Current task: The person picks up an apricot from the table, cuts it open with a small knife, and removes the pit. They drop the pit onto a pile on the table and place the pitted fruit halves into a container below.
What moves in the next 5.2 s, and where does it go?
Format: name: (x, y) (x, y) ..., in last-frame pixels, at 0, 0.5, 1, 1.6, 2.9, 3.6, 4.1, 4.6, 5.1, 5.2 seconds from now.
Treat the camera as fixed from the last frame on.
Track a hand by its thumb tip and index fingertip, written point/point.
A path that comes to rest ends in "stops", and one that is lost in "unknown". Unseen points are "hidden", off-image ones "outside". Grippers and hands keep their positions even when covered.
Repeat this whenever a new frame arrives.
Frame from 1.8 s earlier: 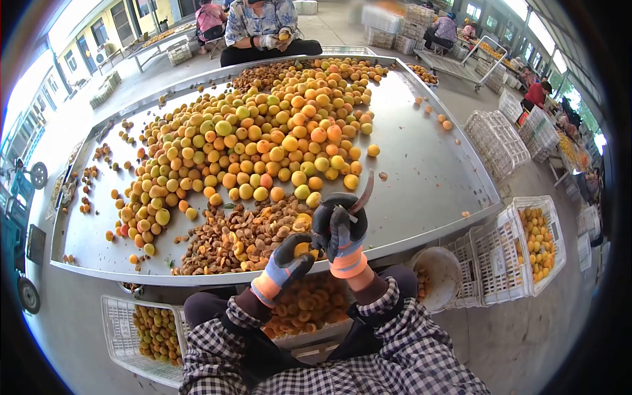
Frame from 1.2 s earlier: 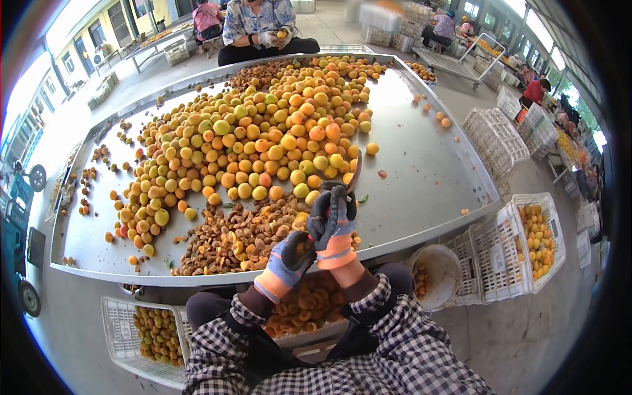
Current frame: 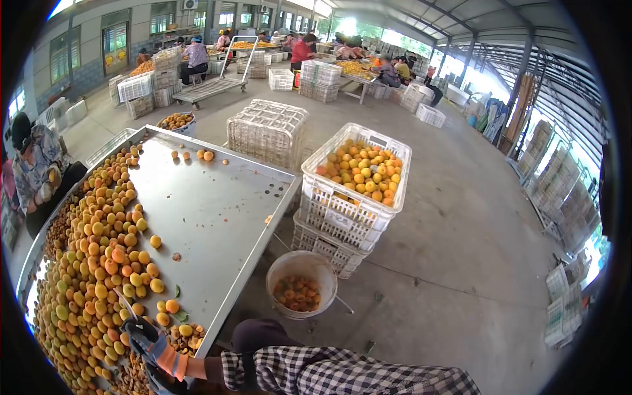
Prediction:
small curved knife: (129, 309) (115, 315) (118, 312) (124, 342) (131, 340) (143, 352) hidden hidden hidden hidden
cut orange apricot: hidden hidden hidden hidden (129, 373) outside hidden hidden hidden hidden
yellow-orange apricot: (141, 291) (141, 291) (141, 291) (141, 291) (141, 291) (141, 291) (141, 291) (131, 316) (120, 347) (128, 361)
right hand: (131, 337)/(123, 323) (121, 339)/(113, 332) (123, 339)/(114, 327) (110, 355)/(107, 344) (147, 369)/(135, 355) (160, 365)/(149, 352) (155, 296)/(152, 287) (136, 306)/(133, 303) (128, 349)/(121, 337) (133, 363)/(125, 350)

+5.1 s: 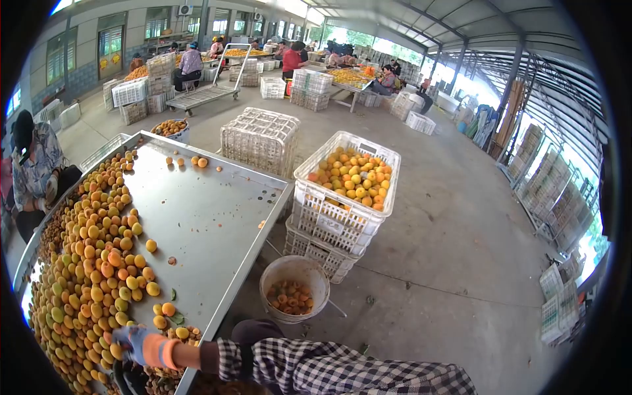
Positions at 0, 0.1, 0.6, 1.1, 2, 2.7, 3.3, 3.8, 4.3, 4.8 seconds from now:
small curved knife: hidden hidden (123, 359) (132, 376) hidden hidden hidden hidden (127, 321) (124, 325)
yellow-orange apricot: (117, 350) (125, 364) (131, 368) (133, 372) (132, 368) (136, 365) (138, 370) (139, 376) (159, 370) hidden
left hand: (127, 374)/(124, 364) (122, 369)/(121, 359) (130, 378)/(113, 366) (132, 384)/(114, 369) (125, 384)/(118, 369) (128, 376)/(121, 363) (133, 385)/(117, 370) (125, 389)/(105, 373) (155, 383)/(129, 362) (162, 380)/(135, 360)
right hand: (126, 350)/(119, 338) (130, 364)/(122, 352) (140, 372)/(127, 358) (155, 381)/(135, 371) (150, 384)/(135, 377) (147, 378)/(125, 362) (144, 386)/(124, 369) (156, 383)/(136, 373) (122, 343)/(118, 339) (121, 348)/(116, 339)

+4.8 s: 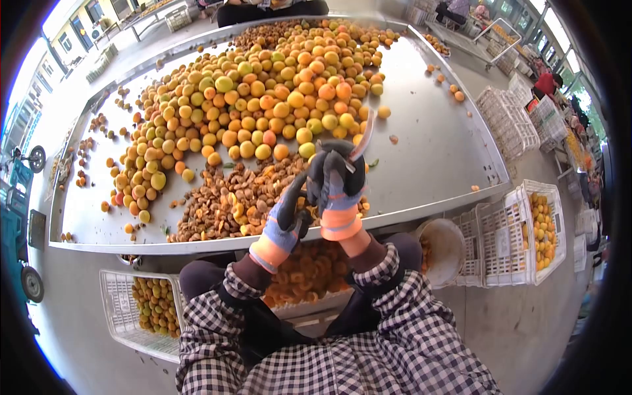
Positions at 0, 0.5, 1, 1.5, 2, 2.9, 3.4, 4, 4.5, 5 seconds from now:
small curved knife: (361, 144) (362, 140) (376, 134) (371, 133) hidden hidden hidden hidden (391, 282) hidden
orange apricot: (281, 152) (281, 152) (281, 152) (281, 152) (278, 154) (319, 213) (395, 255) (406, 262) (381, 275) (368, 284)
left hand: (302, 215)/(302, 178) (296, 210)/(306, 174) (294, 196)/(292, 173) (280, 194)/(274, 171) (289, 241)/(297, 222) (324, 224)/(325, 204) (441, 276)/(441, 255) (420, 288)/(421, 255) (401, 304)/(404, 269) (393, 317)/(398, 292)
right hand: (328, 158)/(326, 146) (343, 141)/(333, 144) (361, 135)/(353, 143) (353, 142)/(347, 144) (276, 147)/(289, 135) (345, 237)/(345, 213) (396, 261)/(407, 242) (415, 298)/(417, 285) (385, 305)/(387, 290) (366, 311)/(369, 290)

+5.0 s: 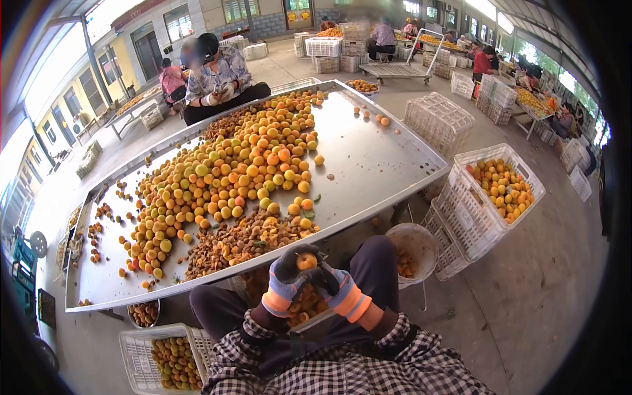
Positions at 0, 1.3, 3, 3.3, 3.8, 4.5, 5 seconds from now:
small curved knife: hidden hidden hidden hidden hidden (279, 175) (266, 175)
orange apricot: (306, 262) (313, 239) (303, 262) (300, 249) (259, 261) (256, 227) hidden
left hand: (321, 272)/(316, 252) (318, 248)/(324, 245) (304, 266)/(310, 273) (283, 266)/(290, 258) (263, 265)/(263, 259) (265, 234)/(267, 225) (264, 231)/(261, 220)
right hand: (313, 282)/(309, 265) (310, 258)/(309, 245) (299, 269)/(296, 253) (302, 265)/(301, 245) (272, 272)/(263, 256) (262, 187)/(260, 179) (250, 187)/(251, 179)

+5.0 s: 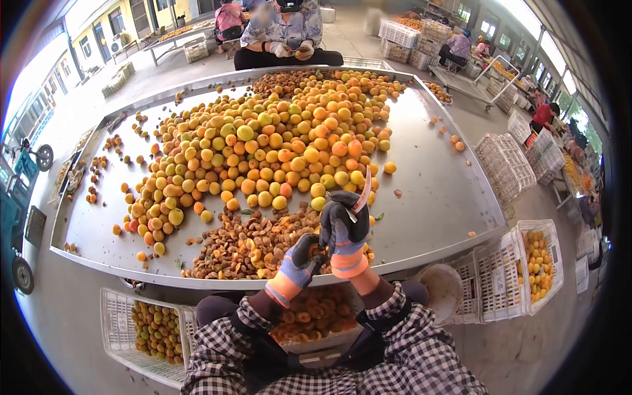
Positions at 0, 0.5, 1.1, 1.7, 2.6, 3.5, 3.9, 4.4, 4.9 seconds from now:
small curved knife: (362, 197) (364, 191) (373, 178) hidden hidden hidden hidden hidden hidden
reddish-orange apricot: (369, 222) (369, 222) (369, 222) (369, 222) (304, 236) (298, 240) (297, 235) (302, 232) (306, 233)
left hand: (324, 258)/(322, 242) (317, 252)/(319, 234) (302, 243)/(298, 236) (306, 298)/(316, 291) (316, 249)/(306, 227) (311, 252)/(308, 235) (309, 247)/(308, 228) (304, 236)/(316, 229) (310, 246)/(309, 228)
right hand: (334, 207)/(337, 195) (346, 193)/(345, 196) (355, 185)/(352, 181) (370, 209)/(376, 197) (328, 246)/(327, 238) (311, 266)/(305, 254) (311, 259)/(310, 243) (307, 253)/(310, 232) (311, 250)/(309, 220)

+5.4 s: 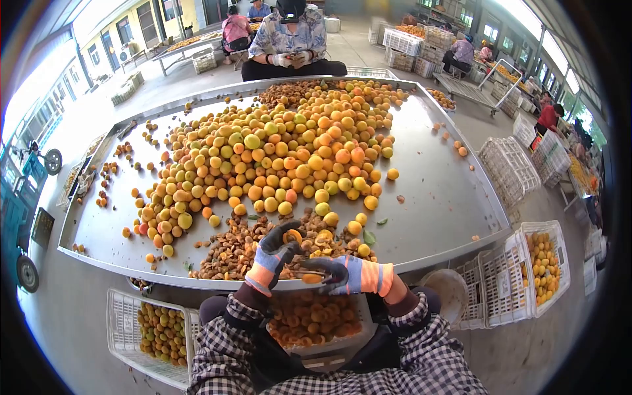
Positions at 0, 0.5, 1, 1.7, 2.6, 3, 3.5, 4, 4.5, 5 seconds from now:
small curved knife: (306, 272) (313, 244) (371, 211) (383, 200) (333, 243) (311, 260) (308, 242) hidden hidden hidden
reddish-orange apricot: (292, 237) (302, 244) (311, 250) hidden hidden hidden hidden hidden hidden hidden
yellow apricot: (354, 228) (354, 228) hidden hidden (339, 232) (302, 240) (297, 237) (303, 238) (304, 234) (299, 231)
left hand: (297, 244)/(297, 222) (307, 250)/(307, 229) (315, 256)/(316, 240) (321, 249)/(314, 241) (318, 266)/(319, 247) (310, 249)/(303, 228) (304, 246)/(300, 224) (304, 242)/(308, 228) (301, 233)/(317, 232) (298, 232)/(308, 227)
right hand: (322, 282)/(305, 257) (313, 251)/(308, 239) (339, 218)/(339, 209) (370, 195)/(362, 196) (344, 238)/(346, 224) (323, 248)/(321, 235) (317, 263)/(314, 247) (306, 261)/(304, 250) (304, 256)/(304, 241) (302, 253)/(306, 242)

